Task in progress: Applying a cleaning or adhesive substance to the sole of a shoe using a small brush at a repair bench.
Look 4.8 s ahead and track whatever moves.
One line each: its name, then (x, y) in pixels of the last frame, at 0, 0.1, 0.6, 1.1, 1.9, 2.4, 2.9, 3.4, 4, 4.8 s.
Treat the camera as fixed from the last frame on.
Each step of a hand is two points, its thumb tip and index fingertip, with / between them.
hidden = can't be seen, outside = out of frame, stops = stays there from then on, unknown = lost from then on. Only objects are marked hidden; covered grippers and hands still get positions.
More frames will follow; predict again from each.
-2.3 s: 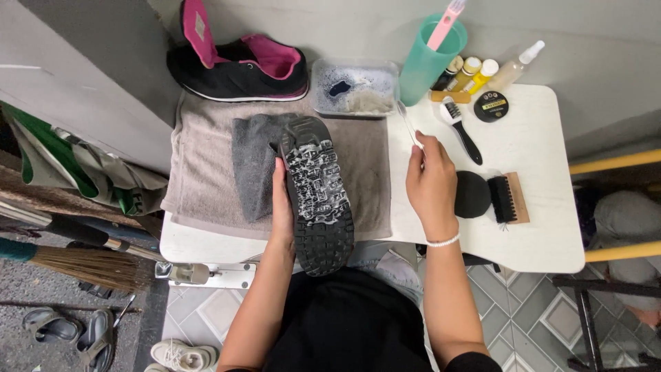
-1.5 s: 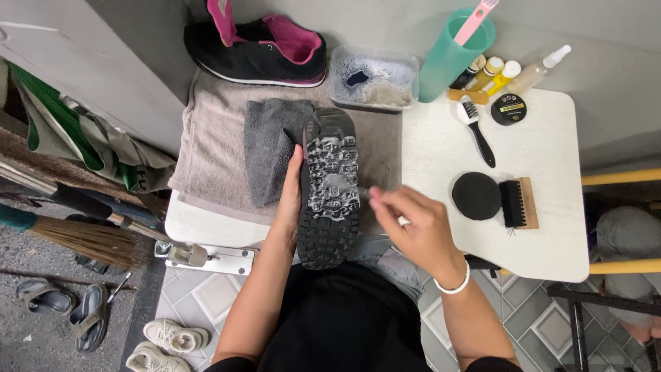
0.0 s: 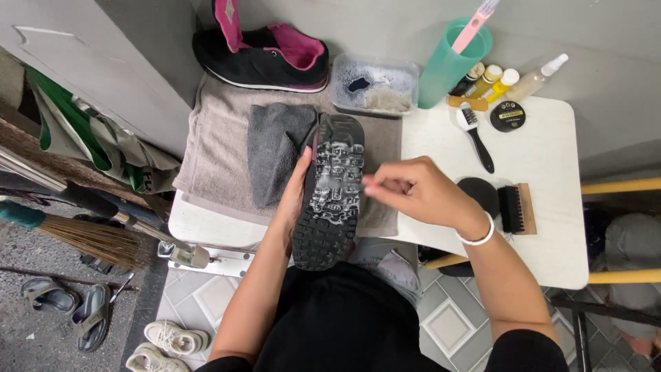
clear toothbrush: (357, 183) (362, 165) (360, 159) (369, 172) (374, 212) (381, 199) (377, 176) (380, 167) (369, 163) (379, 180)
left hand: (328, 141)/(337, 142) (324, 141)/(326, 143) (324, 144)/(342, 150) (309, 147)/(341, 154) (307, 143)/(327, 144) (307, 143)/(337, 147) (324, 146)/(340, 147) (322, 146)/(342, 153) (315, 139)/(318, 145) (314, 150)/(343, 156)
right hand: (371, 191)/(372, 199) (373, 180)/(374, 179) (371, 165)/(376, 171) (380, 180)/(384, 184) (389, 215)/(388, 218) (397, 207)/(398, 210) (390, 184)/(389, 185) (392, 177)/(389, 173) (382, 175)/(382, 179) (394, 189)/(392, 187)

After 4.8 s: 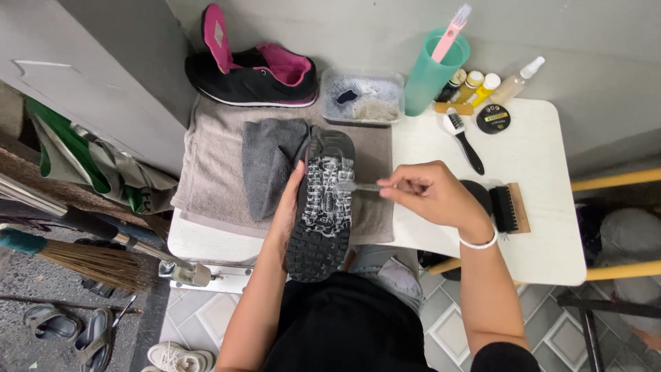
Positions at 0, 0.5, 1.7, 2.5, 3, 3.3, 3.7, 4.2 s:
black sneaker with foamy treaded sole: (321, 204) (325, 198) (210, 228) (183, 251) (180, 257) (205, 240) (292, 190) (327, 185)
clear toothbrush: (372, 187) (356, 183) (219, 216) (187, 235) (177, 247) (213, 233) (311, 196) (342, 192)
left hand: (306, 162)/(336, 167) (287, 156)/(314, 158) (153, 241)/(172, 199) (123, 277)/(137, 229) (119, 282)/(133, 236) (150, 256)/(170, 211) (250, 185)/(273, 169) (288, 171)/(316, 152)
right hand: (387, 195)/(385, 193) (364, 193)/(364, 195) (236, 230)/(239, 228) (210, 246)/(211, 240) (200, 260)/(201, 253) (236, 241)/(236, 235) (325, 211)/(326, 207) (351, 209)/(354, 203)

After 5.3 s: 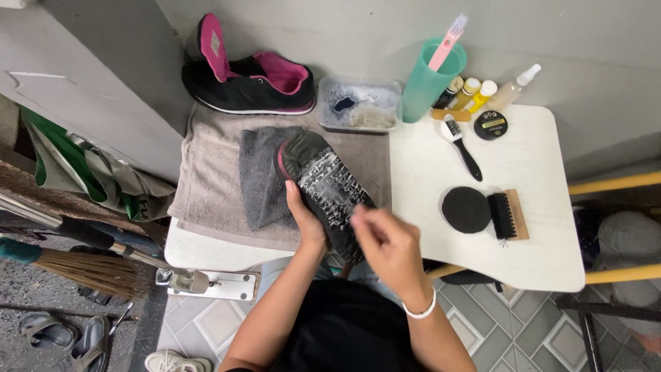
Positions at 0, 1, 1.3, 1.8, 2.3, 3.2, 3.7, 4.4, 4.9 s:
black sneaker with foamy treaded sole: (328, 196) (324, 192) (324, 192) (323, 192) (324, 192) (325, 191) (324, 191) (287, 223) (211, 199)
clear toothbrush: (349, 209) (362, 222) (364, 222) (374, 216) (360, 226) (358, 203) (358, 186) (331, 192) (246, 145)
left hand: (284, 175)/(303, 159) (280, 175)/(303, 159) (281, 173)/(302, 157) (278, 174)/(299, 158) (280, 174)/(303, 158) (282, 172)/(303, 157) (282, 167)/(306, 155) (250, 234)/(262, 223) (123, 231)/(162, 186)
right hand: (352, 217)/(352, 224) (366, 233)/(366, 241) (371, 232)/(369, 239) (379, 229)/(376, 231) (367, 238)/(366, 239) (362, 216)/(361, 219) (364, 200)/(364, 204) (320, 253)/(345, 202) (251, 271)/(265, 158)

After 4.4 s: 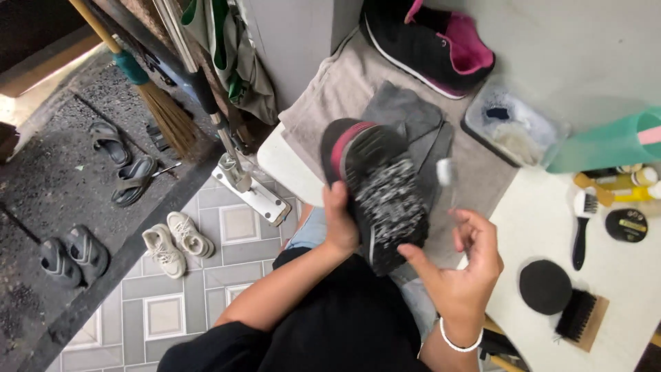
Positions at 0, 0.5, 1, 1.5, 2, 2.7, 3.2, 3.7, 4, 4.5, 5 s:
black sneaker with foamy treaded sole: (376, 194) (348, 137) (315, 169) (296, 221) (421, 166) (423, 153) (460, 155) (575, 160) (577, 186) (570, 167) (445, 95)
clear toothbrush: (450, 198) (431, 112) (470, 52) (402, 129) (620, 92) (644, 51) outside outside outside outside outside
left hand: (340, 183)/(353, 179) (273, 119)/(306, 95) (194, 186)/(219, 148) (171, 259)/(198, 184) (306, 143)/(364, 89) (305, 121)/(367, 74) (365, 94)/(391, 54) (482, 57)/(499, 33) (536, 63)/(524, 63) (568, 1)/(567, 49) outside/(460, 4)
right hand: (403, 244)/(456, 215) (363, 227)/(442, 136) (414, 342)/(503, 80) outside/(437, 145) outside/(600, 127) (612, 371)/(600, 89) outside outside outside outside outside

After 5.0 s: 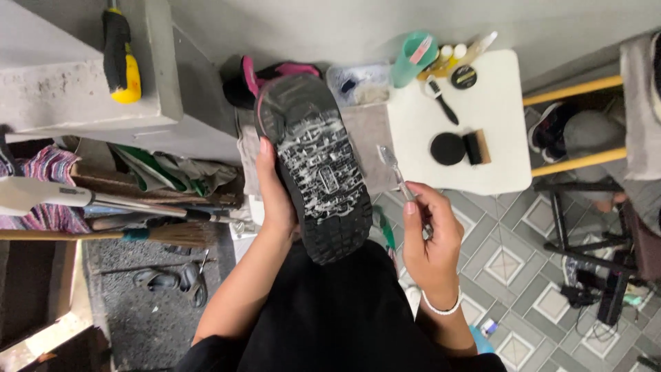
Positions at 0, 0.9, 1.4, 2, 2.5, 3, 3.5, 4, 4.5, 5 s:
black sneaker with foamy treaded sole: (314, 168) (330, 197) (338, 207) (337, 214) (346, 218) (342, 219) (371, 223) (422, 254) (402, 307) (361, 282)
clear toothbrush: (400, 180) (379, 212) (373, 236) (363, 236) (372, 243) (368, 244) (395, 249) (459, 279) (424, 327) (365, 296)
left hand: (252, 125)/(288, 117) (283, 143)/(324, 145) (306, 173)/(335, 159) (307, 176)/(337, 163) (318, 180)/(349, 171) (317, 160)/(350, 171) (357, 174)/(390, 176) (423, 204)/(418, 212) (407, 256)/(414, 252) (355, 233)/(386, 237)
right hand: (413, 202)/(409, 183) (390, 238)/(387, 217) (379, 262)/(382, 248) (372, 264)/(372, 252) (379, 271)/(382, 256) (373, 269)/(371, 256) (392, 276)/(394, 266) (475, 308)/(467, 302) (432, 353)/(428, 344) (372, 329)/(371, 309)

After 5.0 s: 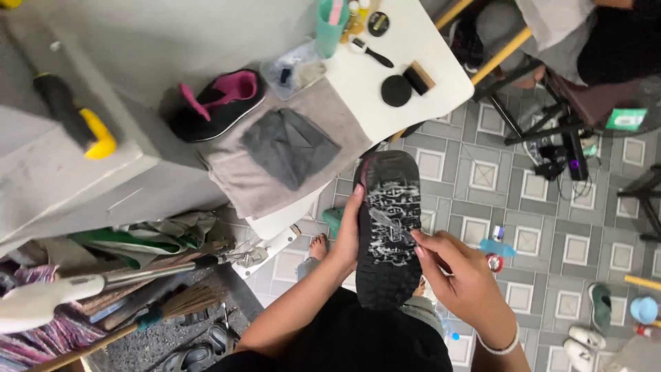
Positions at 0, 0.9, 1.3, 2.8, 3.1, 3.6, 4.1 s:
black sneaker with foamy treaded sole: (388, 227) (382, 244) (364, 225) (370, 180) (401, 132) (380, 128) (382, 106)
clear toothbrush: (401, 229) (395, 257) (385, 228) (397, 162) (439, 100) (425, 87) (427, 77)
left hand: (361, 188)/(387, 180) (353, 210)/(378, 203) (331, 191)/(355, 179) (330, 145)/(349, 142) (362, 96)/(372, 98) (341, 81)/(348, 93) (343, 80)/(354, 69)
right hand: (421, 253)/(412, 236) (416, 277)/(407, 261) (405, 248)/(401, 238) (422, 164)/(414, 165) (462, 102)/(452, 100) (450, 89)/(440, 87) (452, 82)/(445, 72)

